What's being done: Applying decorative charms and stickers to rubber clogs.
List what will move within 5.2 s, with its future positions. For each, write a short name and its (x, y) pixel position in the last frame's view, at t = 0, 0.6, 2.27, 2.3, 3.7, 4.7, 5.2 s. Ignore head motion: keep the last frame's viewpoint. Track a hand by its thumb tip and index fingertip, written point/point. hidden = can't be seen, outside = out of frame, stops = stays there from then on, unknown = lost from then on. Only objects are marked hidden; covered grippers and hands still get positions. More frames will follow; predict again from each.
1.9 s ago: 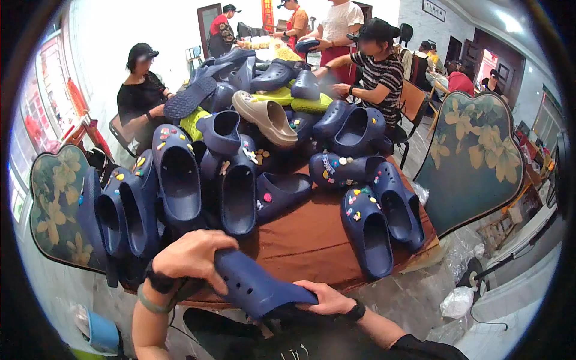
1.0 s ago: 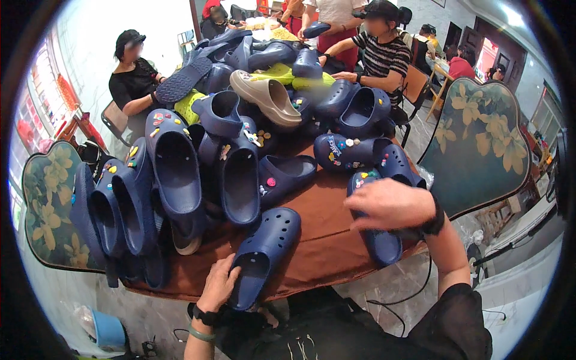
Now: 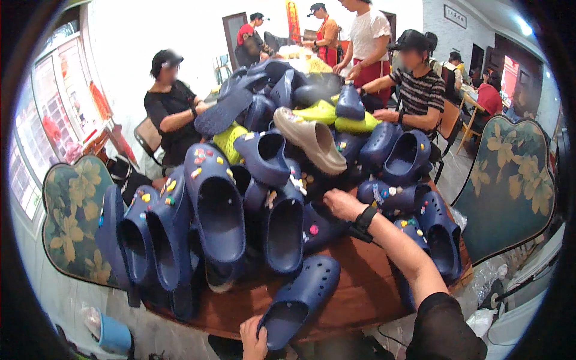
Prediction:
plain navy clog: (300, 300) (302, 308) (359, 238) stops
navy clog with assorted charms: (411, 238) (411, 238) (351, 298) (347, 300) (298, 310) (306, 307) (308, 306)
round pale yellow charm: hidden hidden (374, 278) (374, 278) (374, 278) (329, 305) hidden
red, white and blue oval charm: hidden hidden (373, 288) (373, 288) (373, 288) (373, 288) (314, 316)
left hand: (266, 328)/(260, 317) (252, 322)/(253, 312) (334, 316)/(327, 289) (327, 319)/(324, 290) (311, 315)/(307, 313) (307, 308)/(296, 293) (303, 309)/(291, 295)
right hand: (324, 202)/(327, 201) (333, 243)/(335, 228) (342, 341)/(337, 331) (340, 346)/(333, 342) (392, 274)/(394, 270) (330, 300)/(326, 296) (308, 324)/(312, 312)

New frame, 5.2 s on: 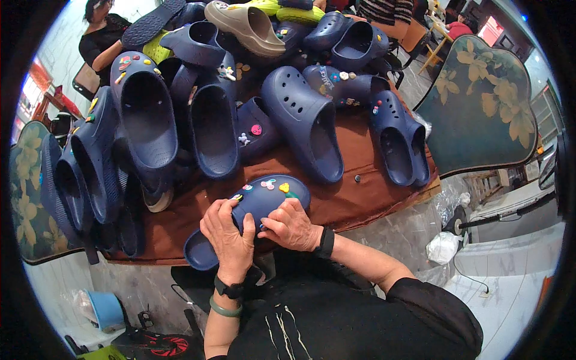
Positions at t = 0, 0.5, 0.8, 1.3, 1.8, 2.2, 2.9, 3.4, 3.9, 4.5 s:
navy clog with assorted charms: (255, 214) (254, 215) (254, 216) (251, 226) stops
green charm: (292, 195) (292, 195) (292, 195) (292, 195) (292, 195) (292, 195) (292, 195) (292, 195) (286, 211) (287, 173)
yellow heart charm: (284, 187) (284, 187) (284, 187) (284, 187) (272, 202) hidden hidden hidden (289, 165) (289, 165)
round pale yellow charm: hidden hidden hidden (298, 172) (306, 144) stops
red, white and blue oval charm: (264, 226) (268, 234) (267, 234) hidden hidden hidden hidden hidden (308, 154) (308, 154)
white cartoon mouse charm: (268, 184) (268, 184) (268, 184) (268, 184) (268, 184) (254, 196) hidden hidden hidden hidden
left hand: (249, 218)/(232, 201) (253, 223)/(235, 208) (250, 225)/(233, 210) (250, 237)/(232, 221) stops
right hand: (259, 237)/(260, 221) (266, 238)/(270, 234) (267, 240)/(272, 237) (287, 172)/(293, 170) (266, 211)/(260, 192) (263, 193)/(262, 190) (275, 205)/(273, 184) (284, 179)/(285, 176) (289, 225)/(278, 193) (282, 183)/(285, 163)

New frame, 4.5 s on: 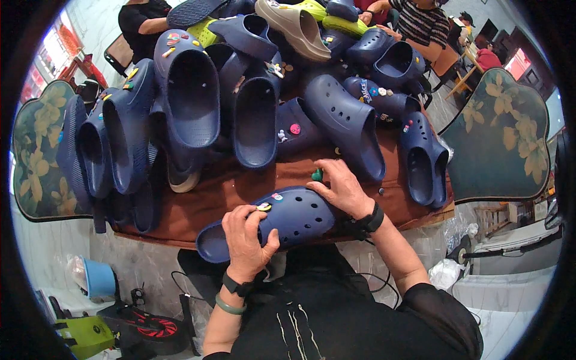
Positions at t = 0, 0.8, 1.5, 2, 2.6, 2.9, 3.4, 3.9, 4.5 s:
red, white and blue oval charm: (339, 160) (339, 160) (339, 160) (339, 160) (339, 160) (339, 160) (337, 158) (266, 209) (265, 199)
yellow crescent charm: (264, 206) (264, 206) (264, 206) (257, 198) (302, 187) (321, 183) stops
small blue and pink charm: (277, 196) (276, 191) (267, 180) (272, 181) (279, 181) stops
left hand: (273, 231)/(260, 212) (276, 226)/(267, 207) (273, 225)/(256, 203) (266, 226)/(250, 204) (269, 223)/(249, 204) (274, 223)/(253, 204) (275, 228)/(251, 209) (280, 239)/(250, 219) (278, 226)/(258, 205)
right hand: (310, 184)/(316, 166) (277, 194)/(274, 195) (265, 188)/(264, 180) (251, 190)/(254, 193) (317, 174)/(315, 170) (344, 167)/(344, 162) (332, 161)/(336, 156) (271, 215)/(269, 205) (278, 216)/(267, 208)

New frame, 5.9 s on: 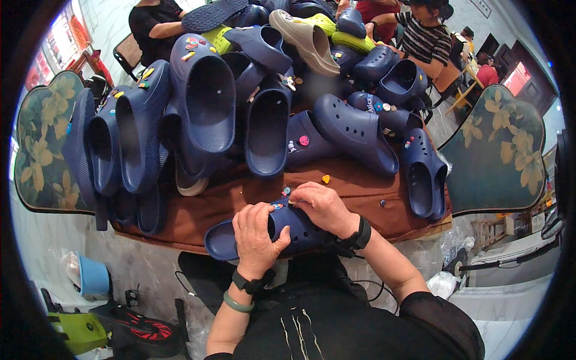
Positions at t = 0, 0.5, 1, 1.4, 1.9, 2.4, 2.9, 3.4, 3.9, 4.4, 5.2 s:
navy clog with assorted charms: (275, 227) (278, 227) (281, 224) (279, 225) (282, 215) (284, 215) (283, 217) (285, 215) (286, 215) (287, 216) (283, 218)
yellow heart charm: (326, 179) (326, 179) (326, 179) (326, 179) (326, 179) (326, 179) (326, 179) (336, 172) (320, 214) (320, 212) (322, 224)
yellow crescent charm: (327, 193) (327, 193) (327, 193) (334, 191) (305, 224) (303, 227) (308, 234) stops
small round gray-blue charm: (383, 202) (383, 202) (383, 202) (383, 202) (383, 202) (383, 202) (383, 202) (383, 202) (383, 202) (383, 202) (336, 192)
left hand: (288, 230)/(272, 208) (288, 230)/(271, 210) (283, 231)/(267, 209) (282, 230)/(265, 209) (286, 216)/(271, 198) (287, 217)/(272, 198) (295, 228)/(271, 200) (293, 226)/(270, 199) (295, 226)/(271, 199) (290, 225)/(270, 199) (294, 232)/(272, 207)
right hand: (297, 204)/(292, 196) (296, 220)/(286, 209) (329, 197)/(327, 188) (331, 196)/(336, 186) (305, 230)/(306, 223) (307, 248)/(299, 230) (337, 198)/(335, 193) (330, 180)/(331, 174) (313, 223)/(318, 215) (320, 229)/(317, 215) (341, 198)/(343, 190)

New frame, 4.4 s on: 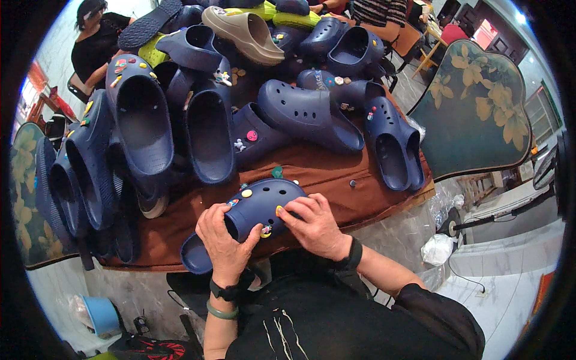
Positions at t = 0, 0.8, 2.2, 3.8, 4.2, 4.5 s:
navy clog with assorted charms: (249, 219) (245, 222) (243, 233) (246, 232) (247, 226) (243, 229)
green charm: (277, 172) (277, 172) (277, 172) (280, 206) (279, 202) (284, 205)
yellow heart charm: (279, 211) (283, 222) stops
small round gray-blue charm: (353, 183) (297, 183) (271, 203) stops
left hand: (256, 227)/(227, 206) (261, 233)/(231, 214) (265, 238)/(236, 217) (263, 240)/(234, 218) (263, 236)/(235, 214) (235, 239)/(219, 221)
right hand: (288, 225)/(281, 211) (304, 187)/(305, 178) (282, 212)/(276, 207) (300, 215)/(289, 207) (300, 215)/(287, 207) (305, 215)/(294, 207)

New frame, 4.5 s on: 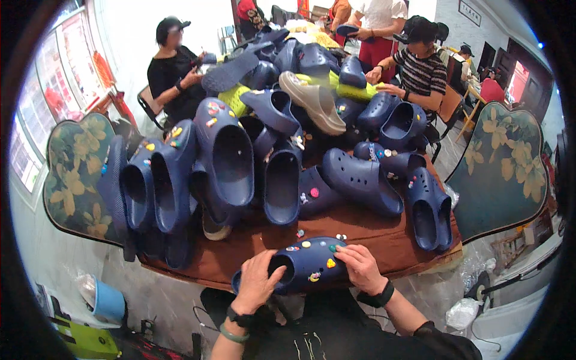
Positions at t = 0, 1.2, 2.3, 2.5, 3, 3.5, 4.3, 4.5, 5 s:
plain navy clog: (362, 182) (362, 182) (286, 274) (292, 260) (298, 247) (295, 250) (348, 116) stops
navy clog with assorted charms: (292, 265) (241, 94) (248, 97) stops
navy clog with red and blue charm: (423, 208) (423, 208) (423, 208) (423, 208) (408, 221) (389, 237) (390, 239) (382, 227) (283, 271)
left hand: (284, 272)/(273, 255) (228, 103)/(220, 104) (265, 279)/(274, 251) (267, 267)/(280, 241) (279, 253)/(279, 228) (270, 254)/(271, 245) (372, 173)/(364, 165) (386, 255)/(370, 218) (255, 273)/(272, 253)
right hand: (346, 262)/(338, 254) (369, 225)/(382, 204) (332, 284)/(332, 279) (396, 220)/(404, 205) (422, 233)/(424, 221) (404, 245)/(404, 235) (403, 255)/(406, 242) (389, 257)/(398, 240) (349, 262)/(351, 249)

